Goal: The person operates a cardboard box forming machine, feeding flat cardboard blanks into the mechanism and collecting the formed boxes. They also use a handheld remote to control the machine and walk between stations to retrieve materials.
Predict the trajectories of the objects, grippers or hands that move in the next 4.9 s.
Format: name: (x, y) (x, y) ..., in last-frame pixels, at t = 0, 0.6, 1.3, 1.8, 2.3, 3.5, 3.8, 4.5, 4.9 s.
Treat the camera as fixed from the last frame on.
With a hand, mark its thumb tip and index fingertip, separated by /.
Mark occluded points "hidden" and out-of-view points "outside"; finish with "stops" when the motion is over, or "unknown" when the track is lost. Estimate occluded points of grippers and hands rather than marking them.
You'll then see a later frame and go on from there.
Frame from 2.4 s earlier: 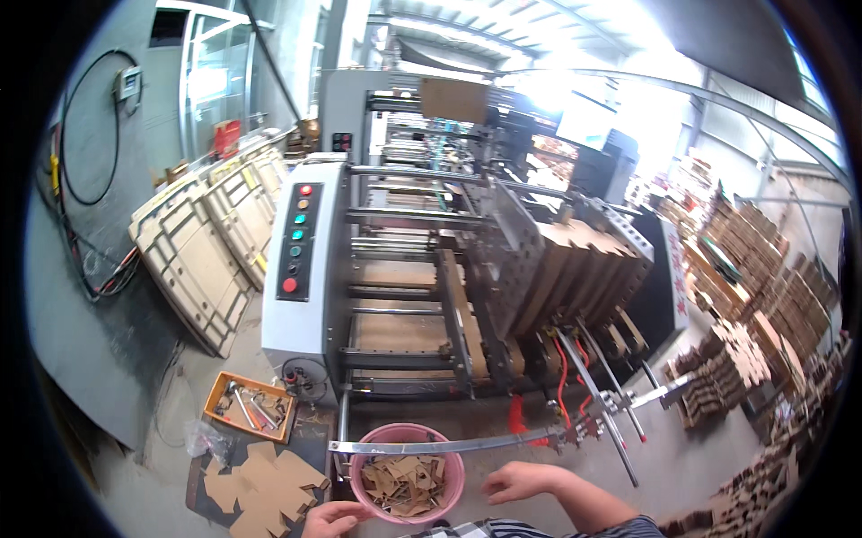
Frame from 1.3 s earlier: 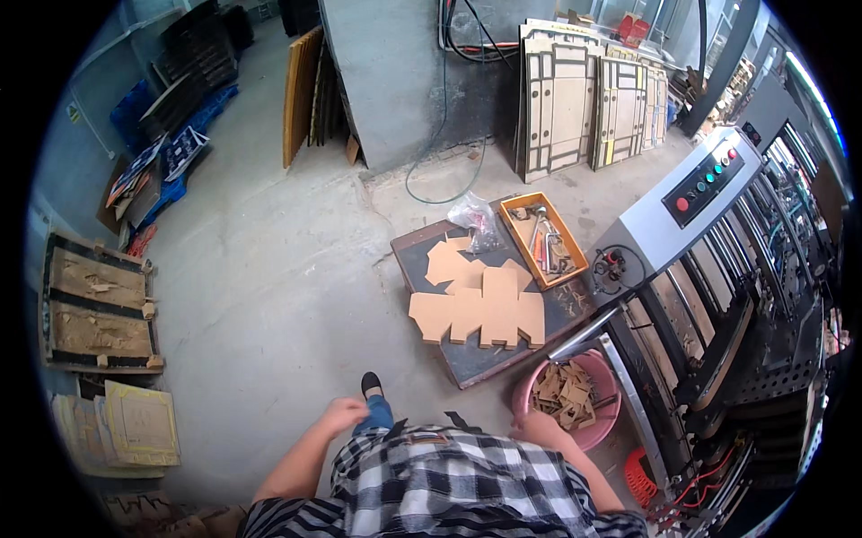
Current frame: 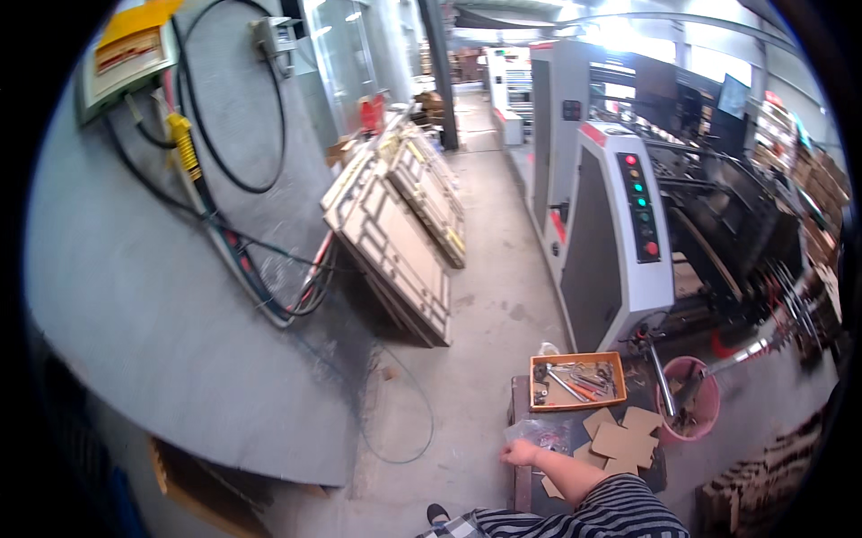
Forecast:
left hand: outside (409, 366)/(411, 360) (464, 238)/(463, 239) (491, 181)/(492, 182) (474, 166)/(472, 169) (473, 117)/(472, 119) (480, 106)/(481, 107) (473, 104)/(473, 105) (473, 103)/(473, 105)
right hand: (501, 467)/(504, 464) (540, 458)/(546, 464) (530, 280)/(533, 285) (535, 271)/(536, 278) (504, 167)/(505, 170) (493, 121)/(494, 123) (500, 117)/(501, 119) (476, 106)/(477, 108) (480, 113)/(482, 114)

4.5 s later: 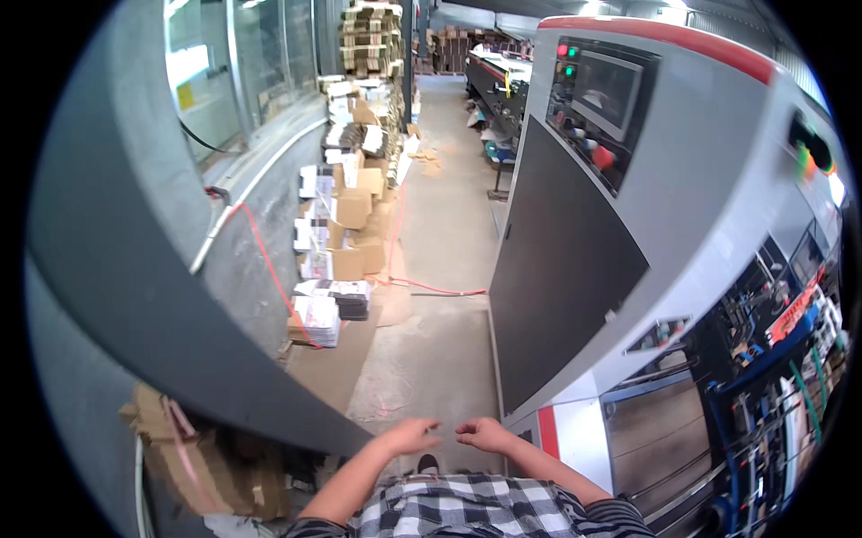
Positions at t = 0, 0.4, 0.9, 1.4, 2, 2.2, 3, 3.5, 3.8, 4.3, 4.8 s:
left hand: (443, 443)/(442, 425) (445, 301)/(448, 294) (367, 255)/(363, 260) (443, 127)/(444, 127) (429, 127)/(427, 130) (445, 108)/(444, 109) (428, 114)/(427, 117) (459, 79)/(459, 79) (447, 90)/(446, 92) (439, 82)/(438, 83) (445, 81)/(443, 82)
right hand: (459, 440)/(460, 432) (475, 331)/(480, 333) (455, 215)/(456, 218) (500, 202)/(504, 208) (474, 124)/(475, 127) (476, 124)/(478, 128) (470, 99)/(470, 101) (483, 107)/(484, 109) (476, 99)/(477, 101) (470, 90)/(471, 92) (472, 88)/(474, 90)

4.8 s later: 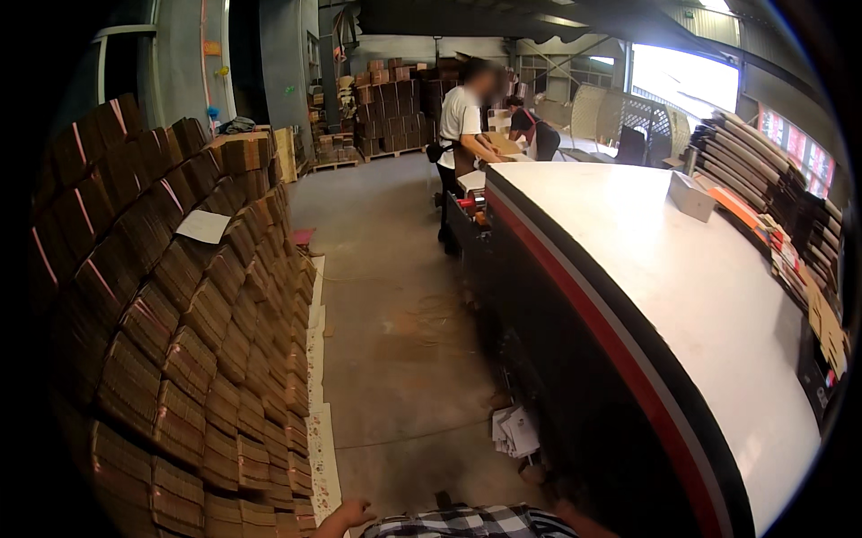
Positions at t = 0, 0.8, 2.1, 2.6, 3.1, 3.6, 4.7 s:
left hand: (373, 514)/(367, 502) (370, 261)/(370, 258) (418, 190)/(424, 190) (446, 182)/(453, 183) (457, 182)/(463, 184) (461, 184)/(466, 187) (486, 174)/(497, 166)
right hand: (539, 514)/(547, 511) (470, 374)/(475, 382) (434, 200)/(438, 205) (453, 201)/(455, 204) (453, 207)/(454, 212) (400, 256)/(397, 262) (429, 275)/(432, 279)

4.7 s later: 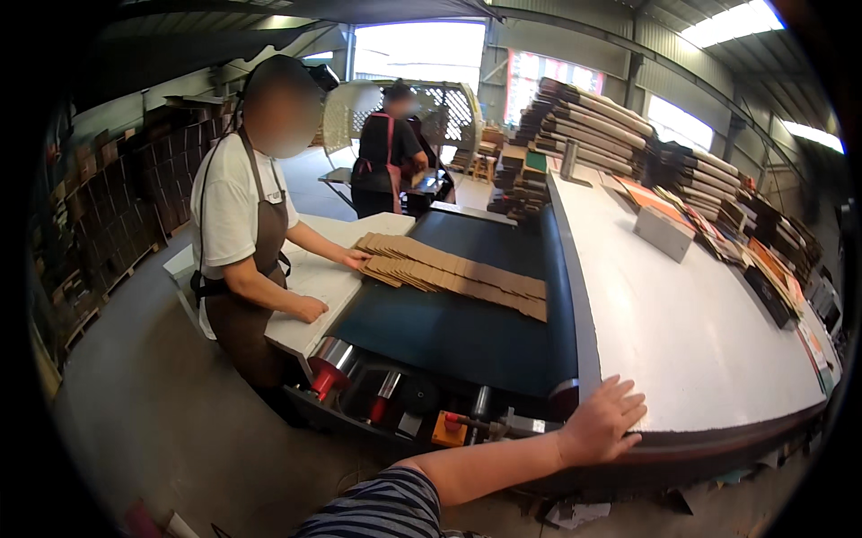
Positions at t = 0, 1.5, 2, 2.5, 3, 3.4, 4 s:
left hand: (634, 435)/(643, 404) (533, 408)/(553, 385) (496, 473)/(513, 459) (595, 445)/(616, 417) (609, 437)/(626, 398) stops

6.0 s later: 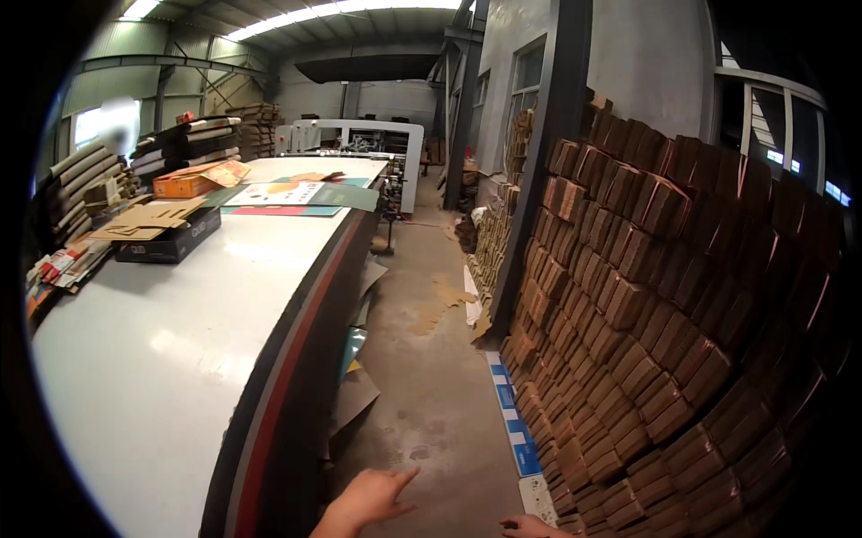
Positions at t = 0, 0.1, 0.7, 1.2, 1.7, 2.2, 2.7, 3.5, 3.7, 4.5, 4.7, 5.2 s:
left hand: (416, 506)/(416, 468) (415, 465)/(416, 429) (424, 339)/(423, 334) (411, 269)/(409, 266) (392, 262)/(387, 264) (399, 227)/(395, 229) (413, 204)/(412, 205) (420, 184)/(419, 185) (418, 185)/(418, 187) (421, 175)/(421, 176) (418, 174)/(417, 176) (409, 171)/(408, 172)
right hand: (499, 533)/(498, 526) (512, 535)/(514, 529) (495, 386)/(499, 387) (476, 338)/(479, 343) (460, 271)/(462, 275) (448, 242)/(450, 245) (444, 220)/(445, 222) (441, 207)/(443, 209) (441, 203)/(442, 204) (436, 190)/(437, 192) (430, 187)/(431, 188) (425, 175)/(425, 176)

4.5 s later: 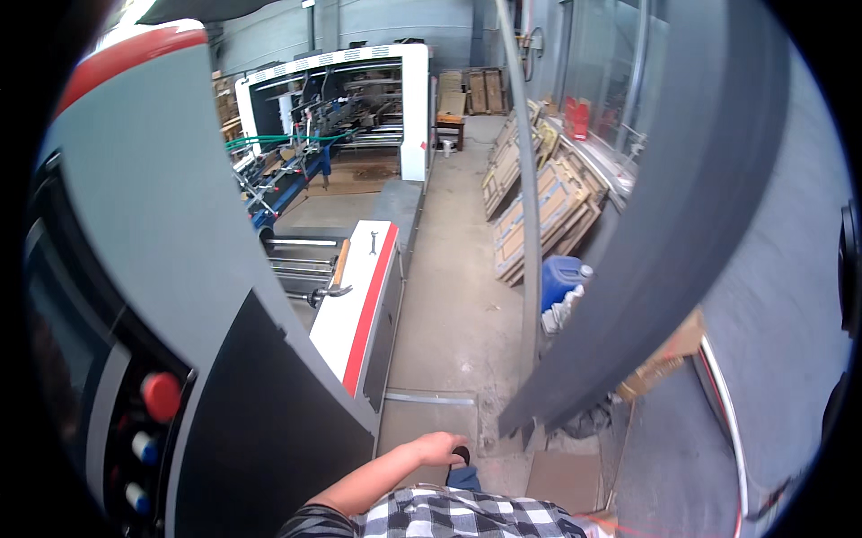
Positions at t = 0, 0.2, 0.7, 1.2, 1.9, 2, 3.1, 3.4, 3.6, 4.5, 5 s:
left hand: (459, 462)/(464, 441) (441, 401)/(443, 387) (417, 267)/(412, 265) (453, 195)/(454, 194) (455, 151)/(455, 151) (462, 143)/(462, 143) (478, 114)/(479, 114) (481, 114)/(482, 114) (481, 109)/(481, 109) (484, 101)/(482, 102) (470, 96)/(467, 98)
right hand: (545, 514)/(547, 518) (519, 433)/(523, 441) (501, 273)/(503, 274) (511, 245)/(514, 250) (506, 185)/(508, 189) (507, 185)/(509, 189) (501, 137)/(502, 139) (504, 127)/(505, 129) (499, 111)/(499, 113) (502, 112)/(502, 114) (474, 93)/(473, 93)

